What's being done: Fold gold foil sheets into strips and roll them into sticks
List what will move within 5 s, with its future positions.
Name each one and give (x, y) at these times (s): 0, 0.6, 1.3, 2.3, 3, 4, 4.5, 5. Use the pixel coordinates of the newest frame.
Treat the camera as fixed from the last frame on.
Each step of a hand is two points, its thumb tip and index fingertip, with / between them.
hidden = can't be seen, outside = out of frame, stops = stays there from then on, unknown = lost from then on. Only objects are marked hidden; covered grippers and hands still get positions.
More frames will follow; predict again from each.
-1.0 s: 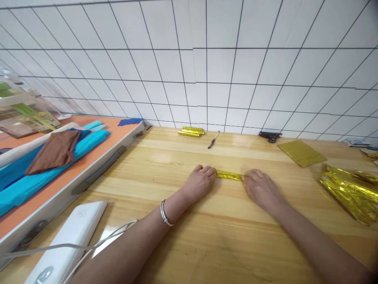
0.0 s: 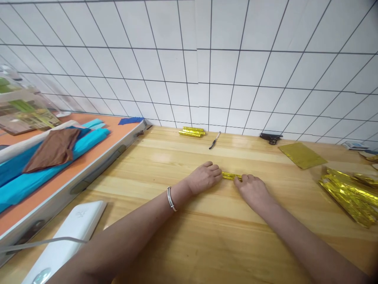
folded gold foil strip: (230, 176) (231, 175) (233, 177) (232, 177) (230, 175) (231, 177) (234, 182) (234, 183)
left hand: (220, 179)/(220, 179) (222, 178)/(225, 178) (216, 177)/(223, 178) (221, 179)/(222, 179) (220, 170)/(220, 171) (217, 173)/(217, 173) (227, 181)/(226, 183) (228, 182)/(227, 186)
right hand: (243, 185)/(240, 181) (243, 183)/(241, 182) (250, 183)/(244, 179) (246, 184)/(240, 180) (243, 174)/(245, 179) (248, 181)/(245, 181) (240, 186)/(238, 185) (238, 186)/(238, 191)

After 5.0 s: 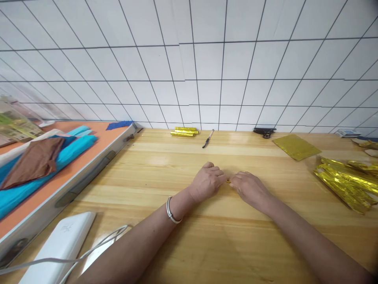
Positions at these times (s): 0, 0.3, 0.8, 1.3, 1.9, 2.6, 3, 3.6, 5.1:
folded gold foil strip: (229, 180) (228, 181) (227, 182) (226, 181) (225, 177) (226, 173) (236, 162) (225, 173) (228, 180)
left hand: (223, 179)/(222, 184) (226, 181)/(224, 183) (219, 180)/(223, 182) (220, 179)/(218, 181) (213, 174)/(212, 176) (206, 169)/(207, 172) (199, 154)/(198, 159) (218, 155)/(224, 158) (224, 159)/(224, 163)
right hand: (233, 183)/(233, 188) (234, 183)/(236, 188) (232, 184)/(232, 187) (233, 185)/(237, 192) (236, 182)/(241, 189) (242, 180)/(245, 186) (252, 172)/(257, 179) (233, 185)/(235, 194) (227, 186)/(232, 189)

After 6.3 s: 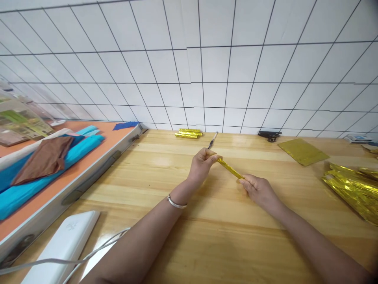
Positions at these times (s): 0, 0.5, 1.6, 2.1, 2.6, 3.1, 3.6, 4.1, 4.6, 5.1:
folded gold foil strip: (232, 170) (234, 175) (251, 170) (239, 185) (240, 183) (237, 183) (239, 180) (239, 179) (241, 180) (243, 181)
left hand: (218, 155)/(215, 155) (224, 174)/(222, 176) (241, 193)/(247, 187) (242, 183)/(236, 179) (240, 178)/(233, 176) (237, 181)/(234, 169) (239, 179)/(238, 169) (238, 178)/(236, 168) (236, 176)/(229, 160) (238, 175)/(230, 160)
right hand: (242, 181)/(243, 188) (246, 182)/(242, 181) (246, 174)/(248, 173) (238, 188)/(245, 192) (244, 183)/(238, 186) (239, 187)/(239, 190) (244, 185)/(246, 172) (247, 183)/(244, 173) (248, 180)/(242, 172) (250, 178)/(244, 174)

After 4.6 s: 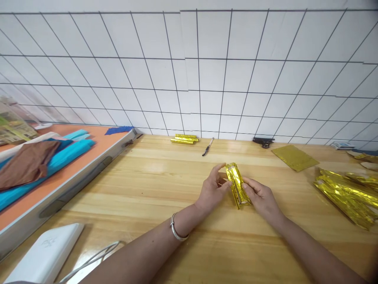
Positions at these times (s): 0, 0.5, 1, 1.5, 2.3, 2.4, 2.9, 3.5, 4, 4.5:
folded gold foil strip: (237, 185) (240, 187) (241, 188) (238, 187) (237, 188) (237, 188) (238, 188) (237, 189) (237, 191) (243, 192)
left hand: (232, 182)/(226, 165) (234, 181)/(226, 166) (236, 184)/(228, 167) (235, 183)/(227, 166) (235, 186)/(230, 167) (235, 186)/(231, 168) (235, 188)/(234, 169) (235, 189)/(236, 170) (235, 189)/(236, 170) (235, 191)/(240, 173)

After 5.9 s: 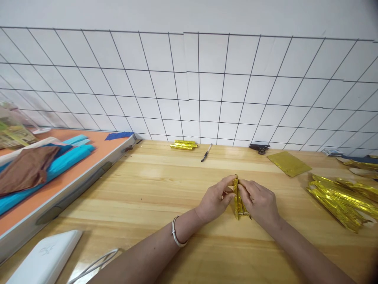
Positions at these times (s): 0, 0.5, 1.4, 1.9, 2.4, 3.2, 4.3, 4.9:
folded gold foil strip: (238, 199) (239, 199) (238, 201) (235, 192) stops
left hand: (233, 195)/(237, 178) (233, 192)/(234, 182) (232, 189)/(231, 188) (231, 188)/(228, 190) (230, 188)/(228, 189) (234, 188)/(229, 187) (232, 189)/(232, 182) (231, 190)/(228, 185)
right hand: (243, 188)/(239, 183) (242, 191)/(237, 185) (241, 193)/(235, 185) (241, 194)/(235, 186) (240, 195)/(233, 187) stops

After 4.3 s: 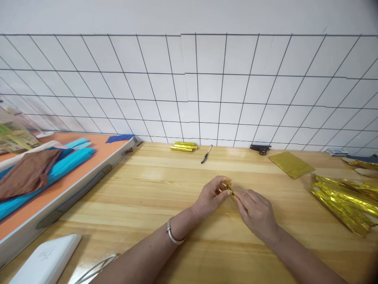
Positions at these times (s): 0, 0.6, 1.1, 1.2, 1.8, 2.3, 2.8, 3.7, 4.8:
folded gold foil strip: (233, 194) (233, 195) (233, 196) (233, 196) (235, 184) (235, 178) (237, 177) (238, 197) (237, 191)
left hand: (231, 192)/(231, 185) (231, 193)/(227, 187) (230, 191)/(228, 191) (230, 190)/(228, 192) (218, 178)/(216, 178) (214, 175)/(210, 175) (218, 179)/(213, 178) (237, 201)/(234, 202) (236, 193)/(233, 195)
right hand: (240, 198)/(233, 193) (239, 198)/(233, 192) (239, 198)/(233, 193) (239, 198)/(233, 193) (245, 190)/(248, 177) (250, 186)/(256, 182) (256, 183)/(260, 181) (248, 190)/(246, 181) (247, 190)/(244, 185)

